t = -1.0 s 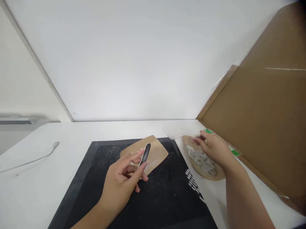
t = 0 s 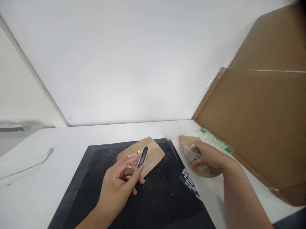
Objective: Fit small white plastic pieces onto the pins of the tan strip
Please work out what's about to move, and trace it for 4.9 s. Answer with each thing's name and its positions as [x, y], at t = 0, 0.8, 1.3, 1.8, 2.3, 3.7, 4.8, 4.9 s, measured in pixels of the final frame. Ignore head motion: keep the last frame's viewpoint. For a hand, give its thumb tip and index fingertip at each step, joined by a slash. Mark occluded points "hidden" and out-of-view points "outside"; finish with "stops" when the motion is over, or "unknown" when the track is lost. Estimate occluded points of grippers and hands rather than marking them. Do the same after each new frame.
black nail file with white edge: [142, 158] [142, 159] [142, 160] [142, 160] [142, 159] [146, 163] stops
small translucent plastic piece: hidden hidden hidden hidden hidden [156, 165] [150, 163] [150, 162]
left hand: [142, 166]/[141, 155] [143, 167]/[141, 155] [143, 168]/[141, 155] [143, 169]/[140, 155] [143, 167]/[140, 154] [147, 171]/[146, 158] [147, 170]/[149, 161] [147, 171]/[149, 161]

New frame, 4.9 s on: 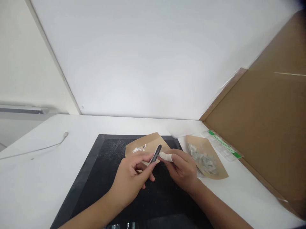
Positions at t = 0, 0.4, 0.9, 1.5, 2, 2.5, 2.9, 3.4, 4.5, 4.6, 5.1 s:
black nail file with white edge: [155, 156] [155, 156] [152, 154] stops
left hand: [157, 163]/[158, 155] [157, 164]/[159, 158] [155, 160]/[157, 157] [152, 159]/[154, 152] [152, 159]/[154, 152] [152, 159]/[154, 152] [152, 158]/[154, 152] stops
right hand: [164, 157]/[164, 163] [163, 156]/[167, 166] [159, 153]/[163, 163] stops

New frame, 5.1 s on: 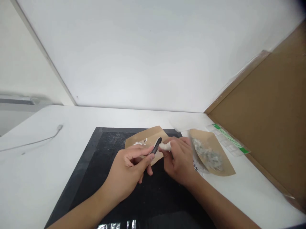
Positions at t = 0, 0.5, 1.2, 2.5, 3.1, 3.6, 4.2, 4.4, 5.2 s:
black nail file with white edge: [155, 148] [156, 148] [154, 146] [147, 144] [148, 146] stops
small translucent plastic piece: [159, 148] [158, 150] [161, 146] [157, 155] [156, 155] [158, 155] [158, 154] [157, 154] [156, 156]
left hand: [155, 153]/[158, 147] [156, 154]/[158, 148] [155, 154]/[153, 145] [156, 156]/[160, 154] [153, 156]/[157, 159] [151, 155]/[154, 158] [153, 156]/[156, 153] [155, 157]/[158, 154] [151, 157]/[154, 159]
right hand: [161, 147]/[164, 156] [161, 148]/[163, 155] [161, 147]/[164, 147] [158, 154]/[160, 156] [157, 155]/[158, 158] [158, 153]/[160, 155] [158, 154]/[162, 154] [158, 155]/[161, 155] [157, 158]/[157, 155]

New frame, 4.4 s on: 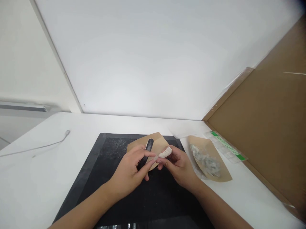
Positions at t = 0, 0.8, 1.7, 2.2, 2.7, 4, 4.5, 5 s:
black nail file with white edge: [147, 150] [148, 151] [154, 155] [155, 155] [153, 155] [151, 156] [151, 153] [152, 152]
small translucent plastic piece: [157, 158] [155, 160] [157, 157] [157, 156] [155, 155] [153, 157] [157, 152] [162, 154]
left hand: [154, 161]/[157, 158] [151, 160]/[154, 163] [156, 159]/[159, 157] [155, 160]/[157, 169] [152, 159]/[154, 171] [149, 162]/[154, 169] [149, 157]/[151, 172] [153, 159]/[156, 160]
right hand: [157, 159]/[160, 160] [156, 161]/[157, 159] [161, 156]/[161, 157] [160, 156]/[160, 159] [158, 155]/[159, 162] [158, 153]/[159, 160] [160, 151]/[163, 155] [164, 153]/[167, 152]

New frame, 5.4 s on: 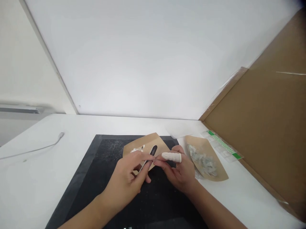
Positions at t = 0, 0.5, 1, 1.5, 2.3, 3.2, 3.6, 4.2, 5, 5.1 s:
black nail file with white edge: [151, 155] [150, 154] [149, 152] [147, 149] [137, 146] [137, 146] [137, 147] [138, 148] stops
small translucent plastic piece: [155, 160] [153, 161] [150, 161] [156, 158] [162, 152] [201, 143] hidden hidden hidden hidden
left hand: [151, 164]/[154, 157] [150, 163]/[154, 163] [145, 161]/[152, 163] [144, 158]/[150, 160] [139, 153]/[141, 153] [139, 152]/[142, 153] [141, 153]/[143, 153] [141, 154]/[144, 155] stops
right hand: [156, 159]/[157, 159] [155, 161]/[156, 160] [153, 161]/[157, 163] [158, 157]/[161, 159] [166, 151]/[169, 153] [202, 141]/[208, 148] [200, 168]/[205, 159] [203, 150]/[206, 151] [202, 145]/[207, 143] [201, 144]/[207, 144]

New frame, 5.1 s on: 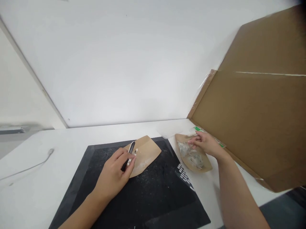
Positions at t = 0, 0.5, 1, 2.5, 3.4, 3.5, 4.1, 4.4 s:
small translucent plastic piece: hidden hidden hidden [147, 156] [147, 159] [146, 160] [147, 163] [145, 163]
left hand: [132, 159]/[135, 158] [133, 159]/[135, 159] [134, 159]/[135, 160] [133, 160]/[135, 150] [139, 163]/[142, 157] [141, 164]/[144, 163] [143, 164]/[144, 166] [141, 165]/[143, 168]
right hand: [188, 140]/[193, 139] [189, 135]/[192, 137] [187, 133]/[192, 133] [149, 155]/[149, 150] [148, 157]/[151, 156] [148, 158]/[151, 157] [148, 164]/[151, 162] [148, 164]/[150, 165]

